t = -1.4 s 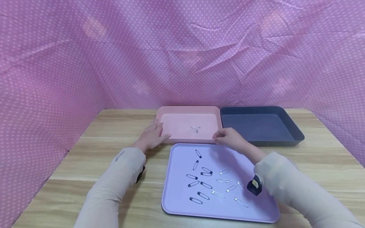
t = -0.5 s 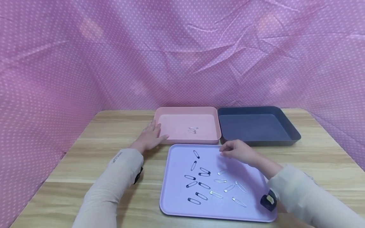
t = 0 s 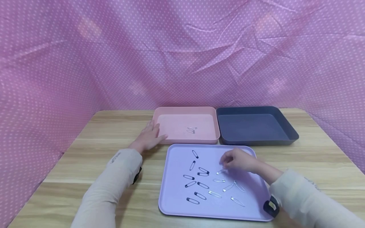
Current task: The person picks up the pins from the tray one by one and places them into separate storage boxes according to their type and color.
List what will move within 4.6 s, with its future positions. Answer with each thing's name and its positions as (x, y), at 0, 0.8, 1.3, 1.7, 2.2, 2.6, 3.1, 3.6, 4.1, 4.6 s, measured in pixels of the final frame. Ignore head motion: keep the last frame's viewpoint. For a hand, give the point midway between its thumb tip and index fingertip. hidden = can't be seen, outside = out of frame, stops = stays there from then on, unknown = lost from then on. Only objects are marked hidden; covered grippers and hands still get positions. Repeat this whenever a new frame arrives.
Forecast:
silver safety pin: (221, 172) (219, 171) (217, 171) (214, 162) (206, 147) (203, 138) (196, 132) (191, 128) (187, 128) (185, 127)
right hand: (219, 165) (220, 172) (218, 170) (215, 163) (207, 148) (203, 140) (197, 133) (192, 130) (188, 129) (186, 127)

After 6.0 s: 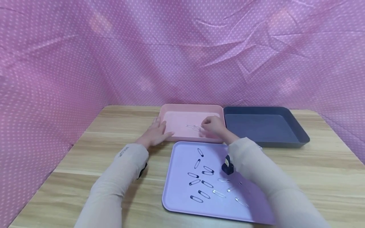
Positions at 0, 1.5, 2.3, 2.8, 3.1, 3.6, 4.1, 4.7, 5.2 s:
silver safety pin: (244, 186) (244, 186) (244, 186) (244, 186) (244, 186) (246, 184) (246, 184) (237, 166) (229, 147)
right hand: (199, 125) (218, 146) (232, 161) (240, 175) (242, 179) (246, 185) (246, 183) (238, 168) (229, 150)

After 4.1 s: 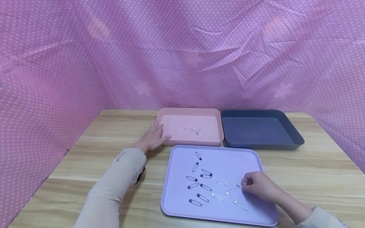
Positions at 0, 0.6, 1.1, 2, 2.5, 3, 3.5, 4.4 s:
silver safety pin: (241, 187) (232, 170) (225, 151) (204, 132) (195, 131) (191, 131) (189, 132) (187, 131)
right hand: (240, 187) (233, 172) (224, 154) (204, 134) (194, 130) (191, 129) (188, 130) (187, 129)

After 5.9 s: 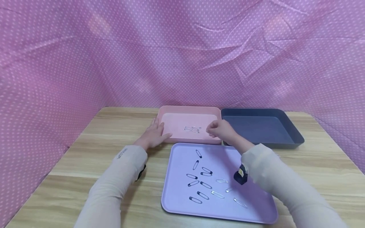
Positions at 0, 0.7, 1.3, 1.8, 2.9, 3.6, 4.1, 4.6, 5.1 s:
silver safety pin: (222, 181) (222, 181) (222, 181) (222, 181) (218, 179) (216, 173) (211, 157) (205, 144) (202, 135)
right hand: (204, 130) (207, 145) (210, 154) (213, 162) (210, 175) (208, 173) (201, 157) (195, 142) (194, 133)

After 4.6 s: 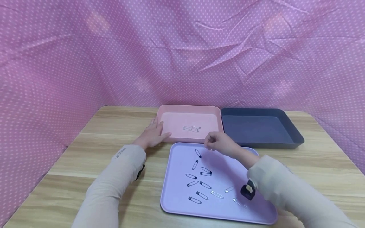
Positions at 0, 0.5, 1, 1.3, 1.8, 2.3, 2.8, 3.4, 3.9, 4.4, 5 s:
silver safety pin: (205, 146) (201, 136) (199, 131) (198, 131) (195, 130) (192, 131) (192, 130) hidden hidden hidden hidden
right hand: (202, 145) (200, 135) (198, 129) (197, 127) (193, 126) (190, 127) (192, 129) (196, 129) (201, 131) (206, 137) (217, 149)

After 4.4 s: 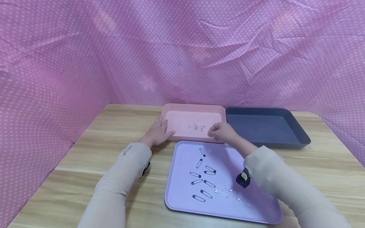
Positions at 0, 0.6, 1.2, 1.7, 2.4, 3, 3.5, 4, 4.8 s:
silver safety pin: (234, 188) (234, 188) (234, 188) (234, 188) (234, 188) (232, 186) (229, 168) (217, 151) (209, 131)
right hand: (206, 134) (215, 146) (225, 163) (229, 177) (234, 185) (234, 183) (232, 166) (219, 149) (208, 125)

